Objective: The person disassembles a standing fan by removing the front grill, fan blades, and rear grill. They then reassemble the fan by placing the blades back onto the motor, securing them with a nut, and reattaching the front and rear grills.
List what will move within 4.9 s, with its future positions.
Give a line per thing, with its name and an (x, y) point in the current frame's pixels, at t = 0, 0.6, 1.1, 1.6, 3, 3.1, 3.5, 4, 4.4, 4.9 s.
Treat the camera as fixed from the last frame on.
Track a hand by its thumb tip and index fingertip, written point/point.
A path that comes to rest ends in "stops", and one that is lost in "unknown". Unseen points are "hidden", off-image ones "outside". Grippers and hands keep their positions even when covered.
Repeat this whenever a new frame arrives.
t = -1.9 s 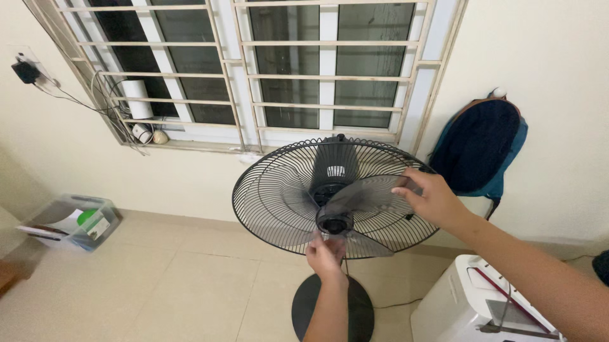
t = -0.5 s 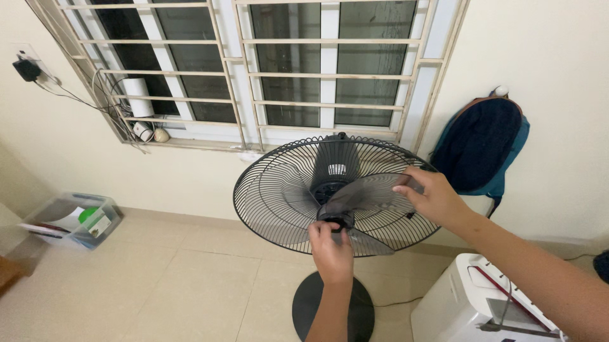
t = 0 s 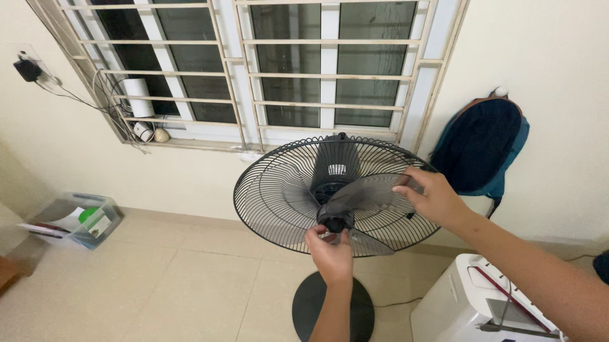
round black blade nut: (335, 225) (335, 225) (335, 224) (335, 224) (289, 221) (281, 215) (266, 208) (263, 221) (289, 207) (354, 220)
left hand: (346, 231)/(325, 228) (321, 227)/(334, 225) (335, 225)/(328, 227) (340, 230)/(324, 227) (279, 235)/(285, 215) (270, 228)/(276, 212) (255, 220)/(264, 208) (238, 235)/(255, 222) (285, 221)/(278, 201) (356, 241)/(347, 207)
right hand: (395, 190)/(401, 185) (396, 190)/(400, 183) (396, 191)/(402, 185) (395, 189)/(399, 182) (419, 230)/(423, 221) (421, 239)/(421, 230) (421, 238)/(419, 231) (402, 245)/(393, 242) (390, 231)/(382, 228) (376, 225)/(362, 202)

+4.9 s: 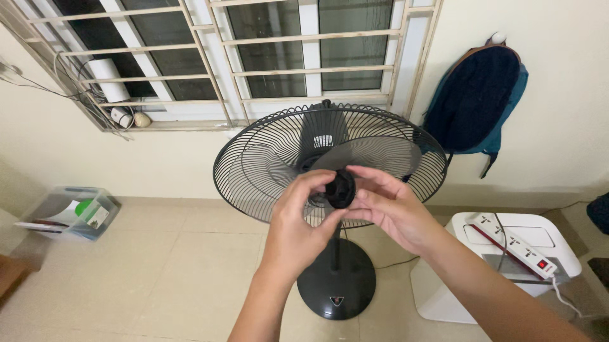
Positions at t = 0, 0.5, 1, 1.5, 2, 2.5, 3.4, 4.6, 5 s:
round black blade nut: (340, 189) (375, 185) (445, 183) (517, 205) outside outside outside outside outside
left hand: (343, 211)/(330, 176) (376, 212)/(364, 173) (244, 188)/(258, 163) (259, 191)/(282, 167) (312, 184)/(338, 165) (338, 187)/(369, 172) (597, 246)/outside outside outside
right hand: (364, 192)/(349, 169) (392, 187)/(372, 165) (475, 179)/(441, 164) (556, 205)/(513, 186) outside outside outside outside outside

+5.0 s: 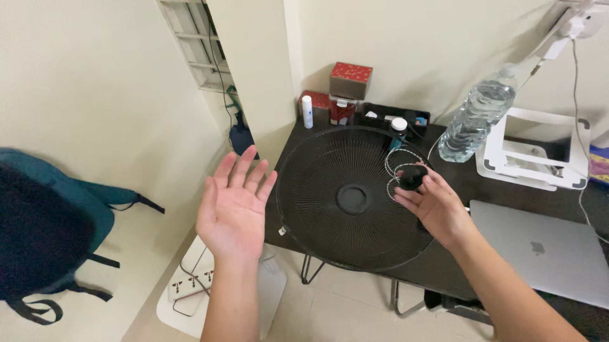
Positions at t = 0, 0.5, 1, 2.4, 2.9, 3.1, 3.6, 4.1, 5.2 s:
round black blade nut: (411, 177) (390, 193) (379, 216) (367, 231) (367, 231) (367, 231) (367, 231) (367, 231) hidden
left hand: (207, 179)/(233, 155) (223, 159)/(246, 139) (226, 152)/(250, 136) (229, 150)/(254, 133) (205, 189)/(228, 163) (189, 227)/(210, 196) outside outside unknown
right hand: (428, 178)/(413, 166) (378, 199)/(386, 183) (373, 228)/(377, 209) (379, 219)/(391, 208) (434, 189)/(421, 185) (455, 194)/(430, 188) (438, 245)/(406, 231) outside outside

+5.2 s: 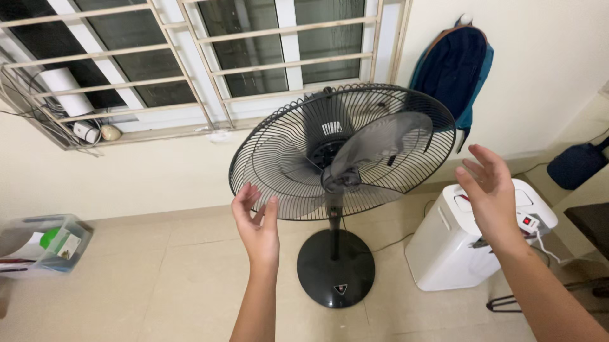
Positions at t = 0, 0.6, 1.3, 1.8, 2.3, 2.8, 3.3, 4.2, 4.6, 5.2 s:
translucent grey fan blade assembly: (341, 178) (341, 178) (345, 175) (344, 173) (344, 173) (344, 172) (345, 171) (348, 168) stops
left hand: (274, 198)/(249, 185) (284, 179)/(238, 169) (319, 170)/(274, 128) (302, 152)/(267, 130) (305, 155)/(247, 144) (328, 172)/(272, 200) (341, 179)/(324, 169) (342, 173)/(329, 163) (342, 173)/(330, 163) (346, 171)/(333, 159)
right hand: (460, 171)/(474, 148) (428, 154)/(444, 123) (404, 146)/(425, 118) (410, 140)/(433, 123) (405, 146)/(421, 132) (405, 144)/(420, 131) (410, 146)/(423, 134) (389, 90)/(389, 63) (373, 90)/(367, 72) (369, 74)/(370, 74)

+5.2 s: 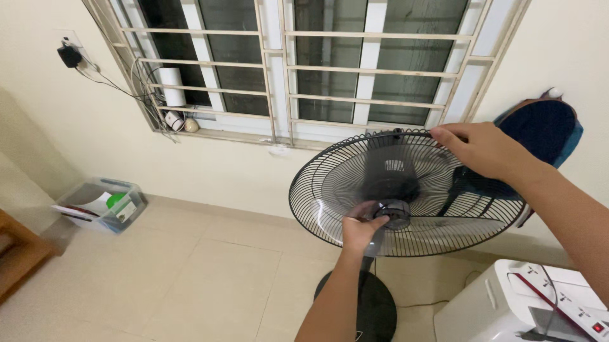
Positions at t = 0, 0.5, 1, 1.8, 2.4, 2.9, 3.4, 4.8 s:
translucent grey fan blade assembly: (392, 214) (384, 217) (383, 219) (382, 220) (387, 222) (386, 222) (386, 223) (383, 227)
left hand: (388, 217)/(378, 202) (378, 222)/(368, 208) (377, 222)/(368, 209) (378, 228)/(359, 205) (400, 232)/(374, 205) (386, 236)/(367, 205) (384, 233)/(374, 211) (380, 230)/(372, 215)
right hand: (437, 134)/(437, 133) (427, 139)/(429, 141) (420, 150)/(428, 143) (413, 165)/(429, 138) (418, 170)/(430, 141) (416, 172)/(428, 142) (417, 168)/(427, 141) (411, 169)/(424, 140)

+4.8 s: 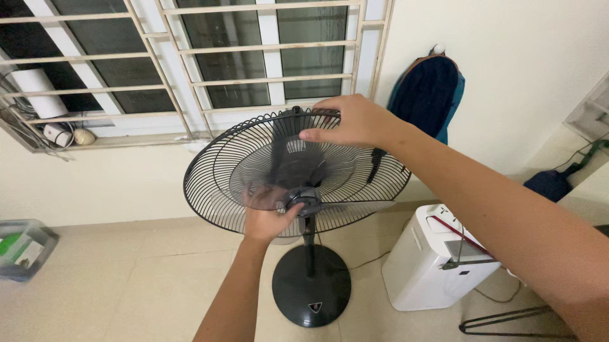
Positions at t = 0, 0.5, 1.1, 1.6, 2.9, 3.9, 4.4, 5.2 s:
translucent grey fan blade assembly: (303, 202) (303, 205) (302, 212) (292, 221) (292, 233) (308, 231) (323, 227) (324, 226)
left hand: (300, 206)/(289, 193) (297, 207)/(287, 194) (299, 215)/(288, 204) (289, 225)/(277, 217) (289, 237)/(276, 228) (302, 232)/(291, 218) (287, 237)/(268, 203) (207, 236)/(214, 230)
right hand: (305, 142)/(319, 109) (304, 132)/(316, 110) (303, 128)/(318, 111) (305, 126)/(318, 116) (339, 126)/(344, 95) (418, 218)/(405, 211) (442, 218)/(422, 218) (446, 229)/(427, 227)

